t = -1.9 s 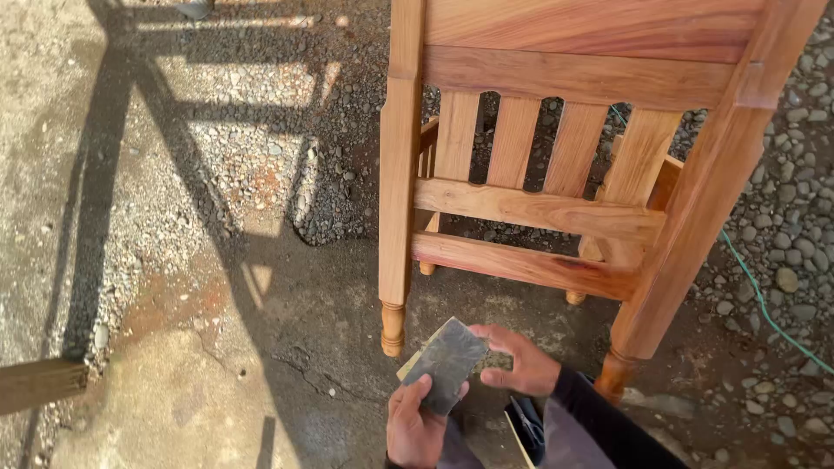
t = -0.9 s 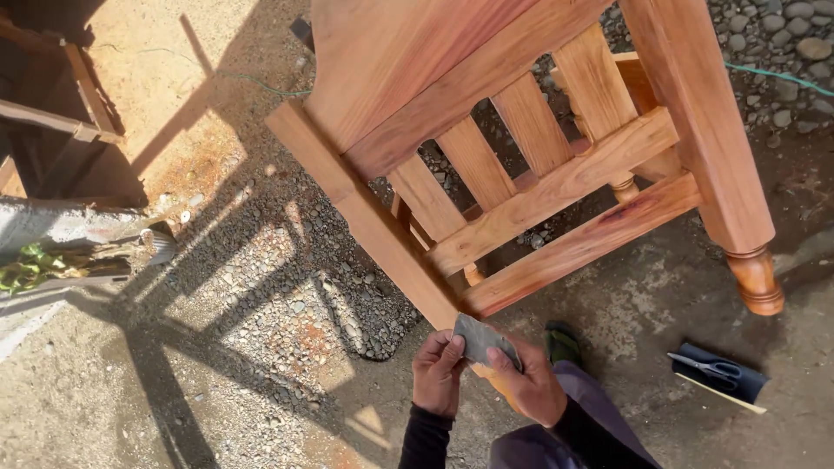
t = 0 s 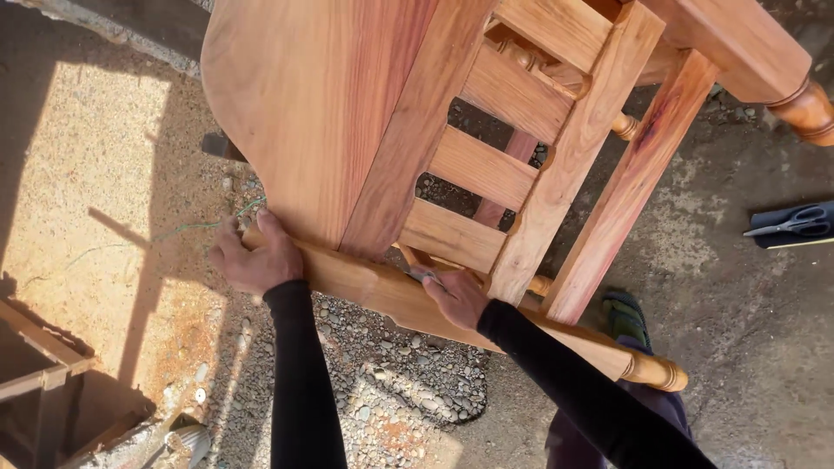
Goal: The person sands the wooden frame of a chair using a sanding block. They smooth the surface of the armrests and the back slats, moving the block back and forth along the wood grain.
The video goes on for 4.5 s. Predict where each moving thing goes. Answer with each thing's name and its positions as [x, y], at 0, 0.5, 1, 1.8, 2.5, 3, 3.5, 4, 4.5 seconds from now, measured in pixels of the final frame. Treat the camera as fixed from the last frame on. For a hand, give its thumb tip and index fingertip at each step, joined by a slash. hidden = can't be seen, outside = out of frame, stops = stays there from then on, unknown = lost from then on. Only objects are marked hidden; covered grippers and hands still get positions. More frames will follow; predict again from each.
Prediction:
folded gray sandpaper: [427, 276] [430, 279] [410, 267] [459, 295] [443, 286] [435, 262] [454, 276] [471, 301] [426, 285]
left hand: [262, 216]/[233, 219] [258, 229]/[252, 237] [268, 232]/[254, 233] [270, 232]/[255, 234] [277, 228]/[263, 231] [277, 230]/[264, 232] [276, 227]/[263, 229] [269, 227]/[262, 225] [234, 240]/[240, 226]
right hand: [425, 279]/[416, 271] [433, 283]/[418, 276] [412, 273]/[394, 266] [465, 304]/[447, 293] [440, 284]/[431, 275] [425, 264]/[437, 285] [458, 280]/[451, 279] [476, 308]/[456, 295] [431, 292]/[410, 284]

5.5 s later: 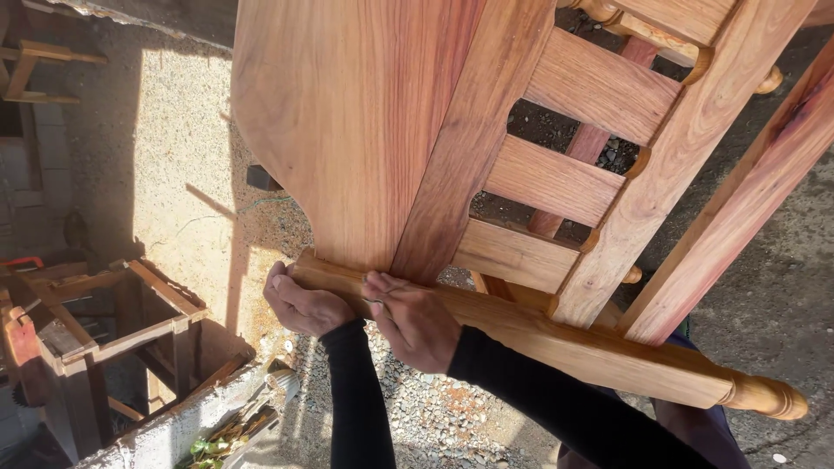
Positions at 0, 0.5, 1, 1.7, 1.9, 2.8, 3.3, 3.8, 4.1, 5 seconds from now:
folded gray sandpaper: [374, 292] [308, 277] [297, 276] [397, 304] [350, 300] [480, 311] [537, 322] [533, 317] [456, 298] [447, 285]
left hand: [275, 282]/[282, 264] [288, 278]/[295, 269] [294, 273]/[281, 278] [267, 292]/[279, 272] [270, 289]/[282, 272] [273, 288]/[285, 268] [270, 288]/[284, 271] [265, 295]/[280, 274] [272, 291]/[289, 274] [276, 294]/[291, 277]
right hand: [372, 307]/[367, 288] [309, 286]/[307, 271] [309, 286]/[295, 269] [392, 313]/[370, 292] [351, 310]/[337, 287] [485, 306]/[467, 300] [532, 325]/[516, 292] [531, 327]/[517, 297] [461, 311]/[452, 285] [451, 290]/[445, 268]

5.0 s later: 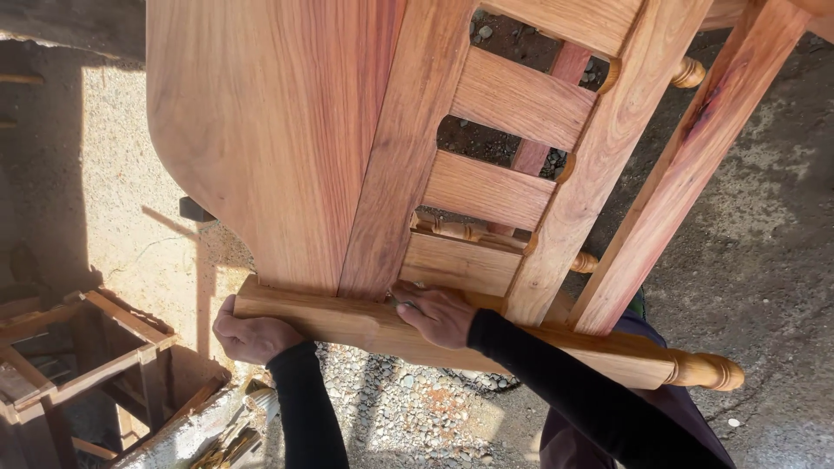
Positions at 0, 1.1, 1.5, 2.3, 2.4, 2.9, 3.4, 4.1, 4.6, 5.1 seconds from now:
folded gray sandpaper: [401, 302] [413, 299] [416, 341] [326, 323] [286, 314] [228, 305] [211, 302] [238, 330] [373, 384] [285, 458]
left hand: [221, 317]/[237, 296] [216, 311]/[240, 295] [212, 311]/[235, 292] [198, 287]/[217, 251] [197, 290]/[221, 251] [232, 269]/[260, 255] [223, 282]/[246, 264] [227, 280]/[253, 272] [222, 318]/[251, 305] outside
right hand: [405, 308]/[399, 284] [412, 310]/[404, 284] [415, 353]/[409, 315] [316, 356]/[306, 314] [278, 334]/[267, 291] [217, 339]/[200, 298] [203, 334]/[176, 292] [220, 358]/[207, 309] [351, 409]/[377, 362] [330, 441]/[319, 415]

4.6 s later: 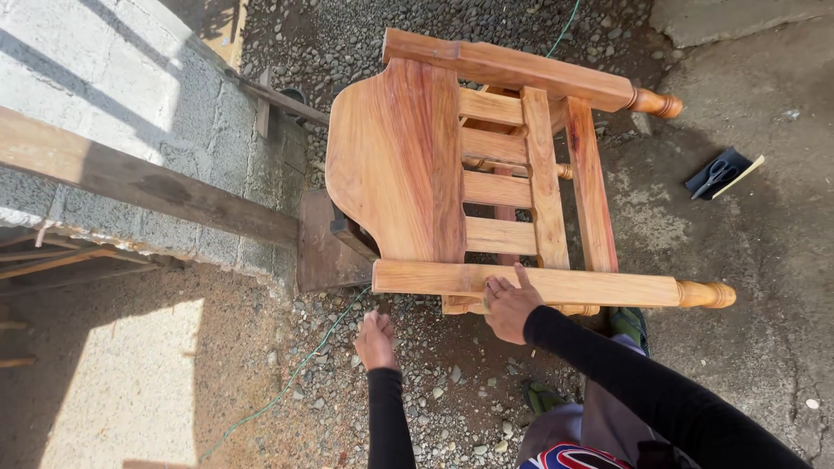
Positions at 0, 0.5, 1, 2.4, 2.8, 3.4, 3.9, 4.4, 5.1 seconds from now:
folded gray sandpaper: [495, 294] [470, 324] [421, 278] [483, 265] [424, 257] [484, 277] [483, 265] [486, 286] [488, 287]
left hand: [368, 315]/[379, 311] [473, 344]/[486, 335] [413, 283]/[413, 258] [490, 276]/[476, 251] [424, 283]/[415, 238] [491, 281]/[476, 260] [487, 275]/[476, 247] [488, 298]/[478, 270] [489, 298]/[480, 268]
right hand: [488, 316]/[491, 284] [494, 300]/[477, 300] [531, 302]/[545, 255] [531, 301]/[532, 262] [529, 305]/[531, 265] [527, 295]/[530, 255] stops

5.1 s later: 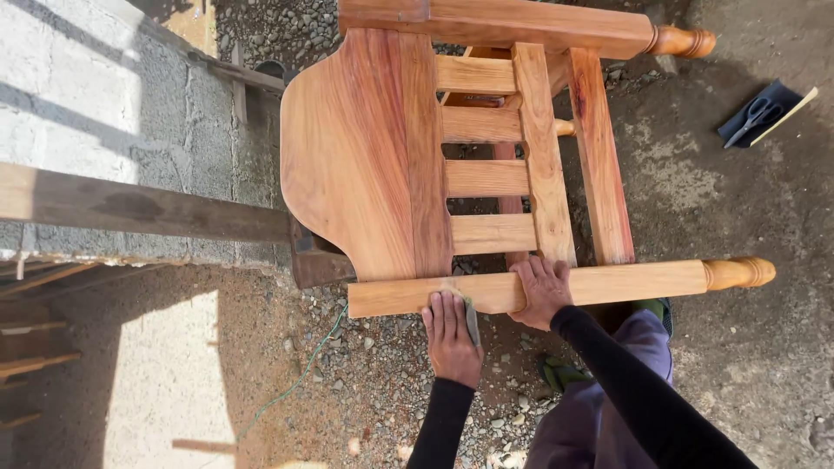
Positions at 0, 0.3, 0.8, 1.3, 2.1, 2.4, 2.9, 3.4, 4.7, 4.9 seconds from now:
folded gray sandpaper: [464, 317] [468, 322] [395, 325] [424, 313] [341, 317] [335, 340] [391, 310] [449, 298] [445, 327] [407, 330]
left hand: [467, 327]/[452, 297] [470, 332]/[457, 300] [393, 349]/[384, 305] [415, 321]/[418, 293] [343, 317]/[341, 294] [345, 325]/[345, 299] [390, 313]/[395, 284] [445, 303]/[445, 277] [430, 329]/[463, 312] [401, 329]/[430, 310]
right hand: [513, 315]/[512, 269] [512, 316]/[512, 270] [510, 318]/[510, 272] [518, 319]/[515, 268] [458, 328]/[467, 258] [386, 322]/[400, 270] [412, 329]/[430, 273] [477, 324]/[503, 277] [483, 327]/[515, 277] [480, 327]/[516, 275]

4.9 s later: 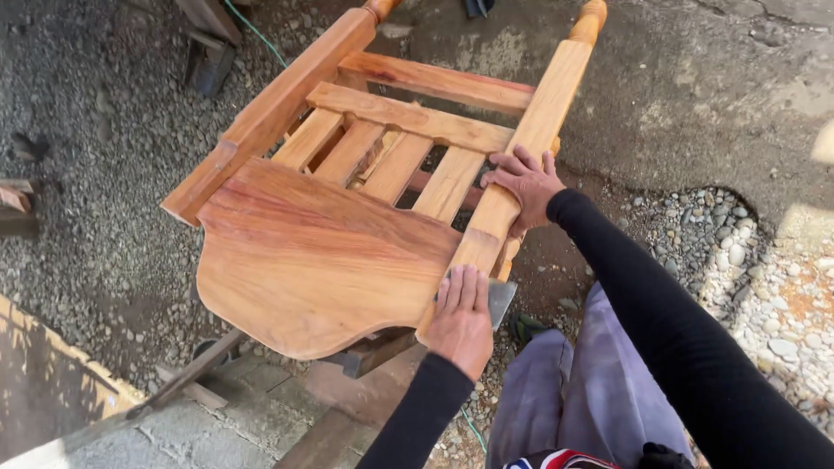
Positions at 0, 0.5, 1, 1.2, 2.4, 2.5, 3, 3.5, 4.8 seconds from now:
folded gray sandpaper: [487, 298] [480, 331] [469, 235] [488, 247] [503, 251] [488, 239] [512, 239] [504, 245] [518, 154]
left hand: [484, 304]/[479, 264] [475, 336]/[473, 294] [480, 230]/[454, 224] [508, 236]/[465, 226] [511, 236]/[481, 225] [503, 232]/[475, 224] [517, 239]/[490, 222] [508, 246]/[489, 219] [524, 155]/[514, 146]
right hand: [521, 237]/[487, 179] [523, 236]/[489, 179] [521, 237]/[487, 182] [521, 241]/[489, 185] [520, 230]/[489, 176] [520, 231]/[489, 175] [522, 233]/[490, 174] [543, 203]/[507, 152] [551, 172]/[524, 103]

